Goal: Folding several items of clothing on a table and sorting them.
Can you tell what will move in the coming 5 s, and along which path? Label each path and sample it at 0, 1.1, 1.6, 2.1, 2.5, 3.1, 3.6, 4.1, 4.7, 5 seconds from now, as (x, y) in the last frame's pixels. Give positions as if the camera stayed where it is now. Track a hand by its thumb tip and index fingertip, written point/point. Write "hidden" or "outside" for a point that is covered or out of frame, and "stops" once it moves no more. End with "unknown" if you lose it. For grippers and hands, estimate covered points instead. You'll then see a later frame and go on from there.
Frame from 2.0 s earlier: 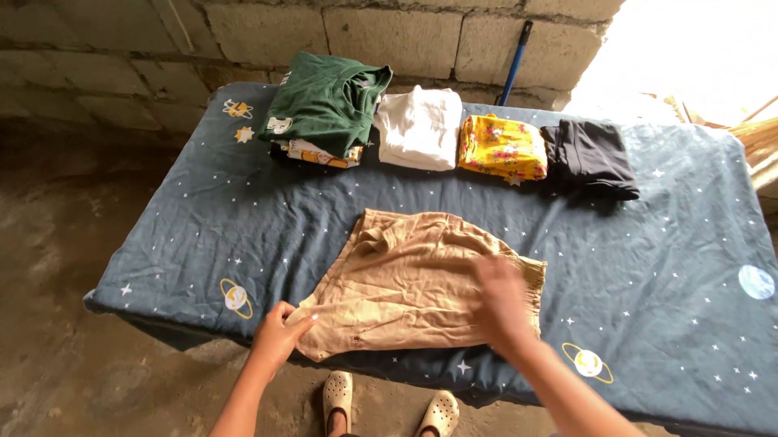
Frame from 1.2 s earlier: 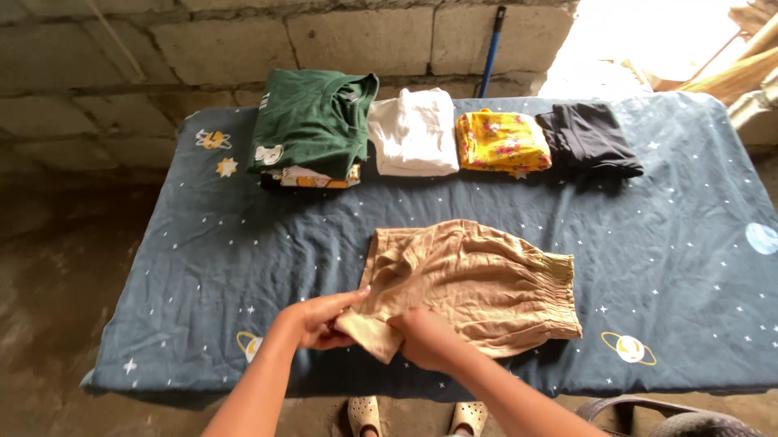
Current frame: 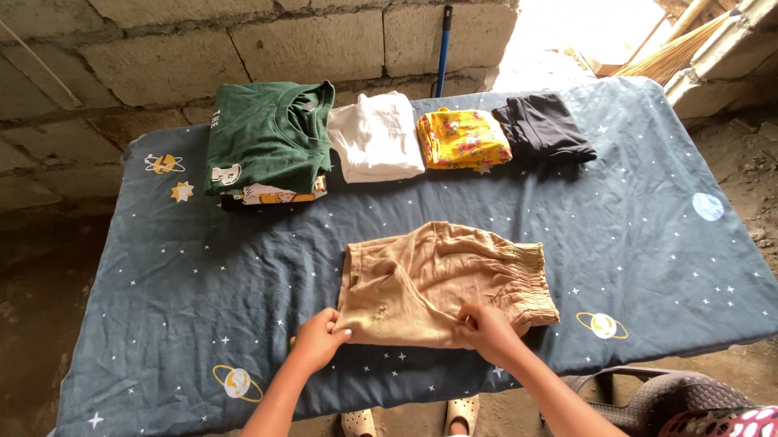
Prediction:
tan elastic-waist shorts: (442, 288) (447, 328) (453, 332) (448, 328) (423, 324) (384, 329) (375, 328) (373, 331) (485, 221) (575, 129)
left hand: (349, 331)/(342, 320) (348, 376)/(337, 360) (395, 288)/(388, 266) (436, 334)/(426, 288) (387, 279)/(388, 263) (355, 293)/(359, 298) (353, 327)/(324, 305) (348, 324)/(354, 336) (427, 231)/(444, 236) (520, 139)/(521, 136)
right hand: (459, 328)/(463, 322) (542, 346)/(537, 335) (530, 308)/(526, 311) (508, 285)/(499, 272) (480, 278)/(477, 265) (403, 288)/(420, 278) (412, 329)/(433, 322) (400, 343)/(398, 329) (503, 229)/(482, 213) (590, 143)/(569, 132)

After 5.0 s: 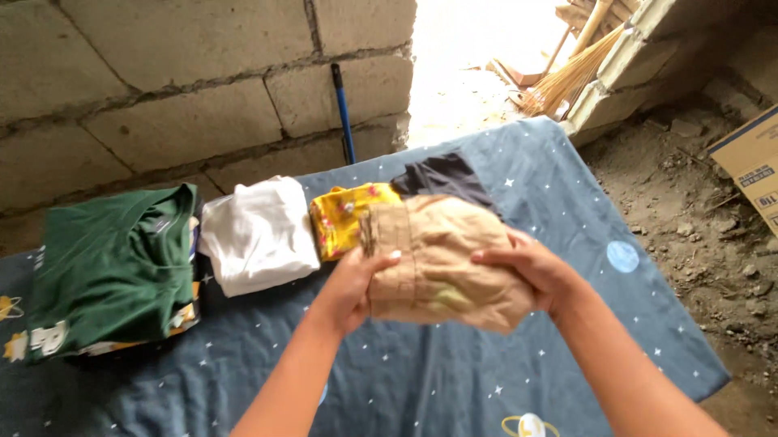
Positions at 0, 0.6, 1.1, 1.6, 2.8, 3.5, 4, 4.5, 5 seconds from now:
tan elastic-waist shorts: (440, 261) (444, 194) (442, 196) (444, 207) stops
gray graphic T-shirt: hidden hidden hidden hidden outside outside outside (269, 423) outside
left hand: (395, 253)/(402, 239) (415, 220)/(394, 206) (411, 234)/(408, 213) (385, 401)/(377, 371) outside outside outside outside outside
right hand: (473, 254)/(456, 229) (484, 226)/(479, 199) (493, 232)/(488, 217) (543, 397)/(535, 380) outside outside outside (489, 368)/(501, 352) (437, 399)/(455, 386)

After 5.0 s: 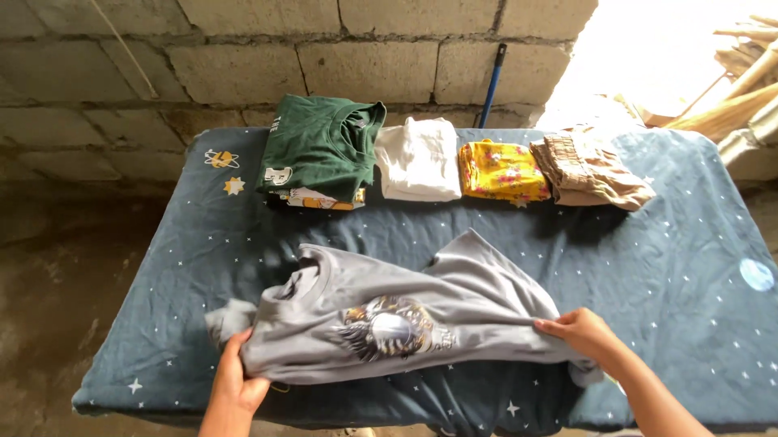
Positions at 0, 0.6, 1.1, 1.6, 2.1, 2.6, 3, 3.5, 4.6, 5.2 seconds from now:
gray graphic T-shirt: (407, 318) (414, 326) (406, 336) (397, 334) (405, 327) (406, 325) (396, 327) (373, 305) (392, 311) (416, 325)
left hand: (248, 330)/(264, 322) (325, 280)/(295, 269) (323, 269)/(311, 280) (272, 279)/(263, 268) (216, 364)/(224, 338) (264, 354)/(249, 358) (231, 317)/(241, 323) (155, 269)/(176, 266) (185, 294)/(207, 305) (291, 349)/(295, 355)
right hand: (539, 325)/(553, 326) (501, 286)/(524, 259) (499, 298)/(494, 303) (526, 294)/(517, 298) (568, 290)/(598, 286) (521, 373)/(535, 330) (528, 378)/(535, 342) (564, 284)/(558, 270) (565, 257)/(563, 267) (515, 334)/(515, 333)

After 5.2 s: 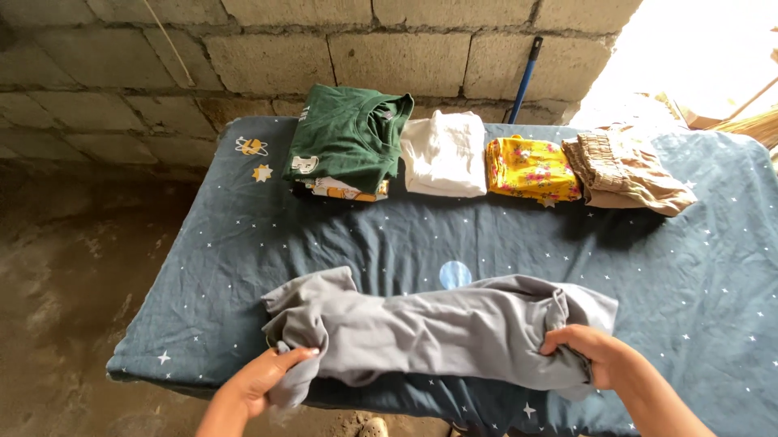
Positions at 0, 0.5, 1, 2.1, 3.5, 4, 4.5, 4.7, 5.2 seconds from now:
gray graphic T-shirt: (438, 331) (462, 154) (462, 279) (469, 276) (473, 298) (474, 301) (468, 299) (469, 297) (476, 295)
left hand: (310, 348)/(314, 354) (298, 180)/(300, 172) (272, 312)/(256, 329) (270, 262)/(275, 273) (267, 343)/(255, 349) (316, 330)/(314, 323) (367, 268)/(371, 257) (359, 258)/(367, 247) (364, 238)/(369, 218)
right hand: (541, 347)/(540, 346) (649, 179)/(631, 165) (631, 322)/(665, 340) (672, 301)/(662, 306) (673, 402)/(689, 393) (623, 360)/(619, 328) (458, 276)/(452, 249) (421, 292)/(412, 255) (390, 262)/(388, 244)

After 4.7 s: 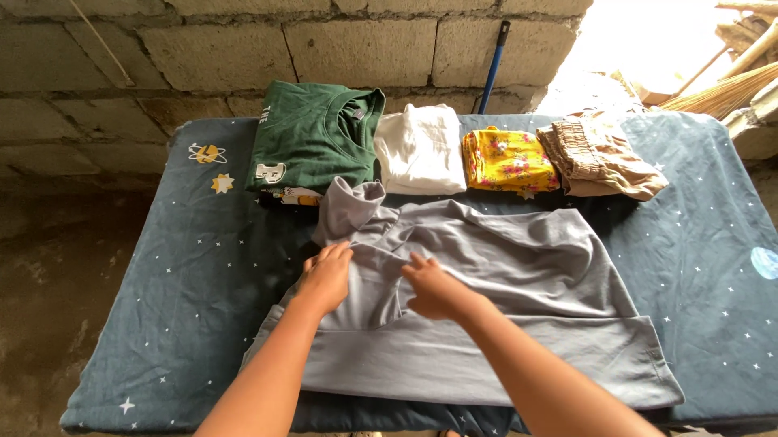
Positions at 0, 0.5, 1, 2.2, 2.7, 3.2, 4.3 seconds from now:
left hand: (344, 273)/(351, 261) (349, 256)/(353, 234) (320, 259)/(326, 242) (311, 258)/(324, 245) (285, 371)/(293, 363) (259, 386)/(276, 384) (292, 295)/(285, 296)
right hand: (414, 305)/(400, 265) (379, 277)/(374, 256) (401, 280)/(399, 263) (402, 282)/(411, 279) (399, 370)/(386, 359) (397, 399)/(381, 379) (397, 423)/(371, 372)

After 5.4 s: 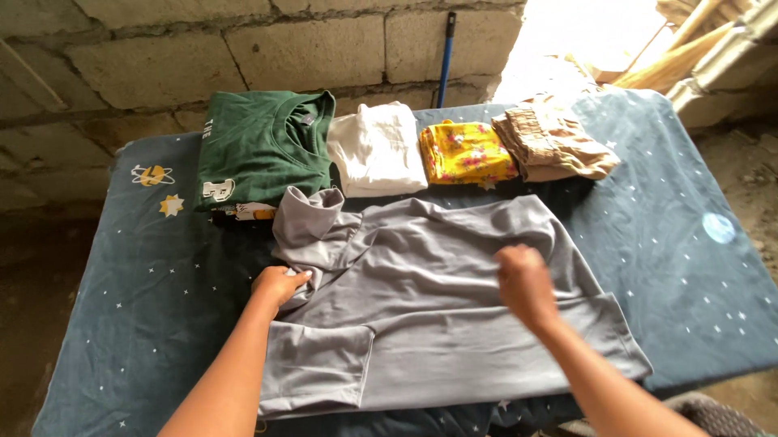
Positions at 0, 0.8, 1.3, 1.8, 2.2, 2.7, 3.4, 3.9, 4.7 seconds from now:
gray graphic T-shirt: (444, 303) (434, 302) (428, 301) (427, 302) (429, 301) (432, 296) (425, 301) (437, 330) (437, 330)
left hand: (309, 276)/(291, 277) (283, 276)/(272, 268) (219, 255)/(217, 264) (255, 245)/(241, 253) (276, 240)/(262, 237) (246, 204)/(239, 209) (217, 217)/(233, 222) (224, 325)/(234, 318) (241, 280)/(235, 295)
right hand: (505, 268)/(499, 259) (540, 223)/(551, 203) (538, 217)/(545, 210) (539, 207)/(538, 193) (579, 205)/(574, 197) (599, 202)/(600, 198) (621, 245)/(616, 239) (638, 315)/(620, 307) (582, 265)/(598, 264)

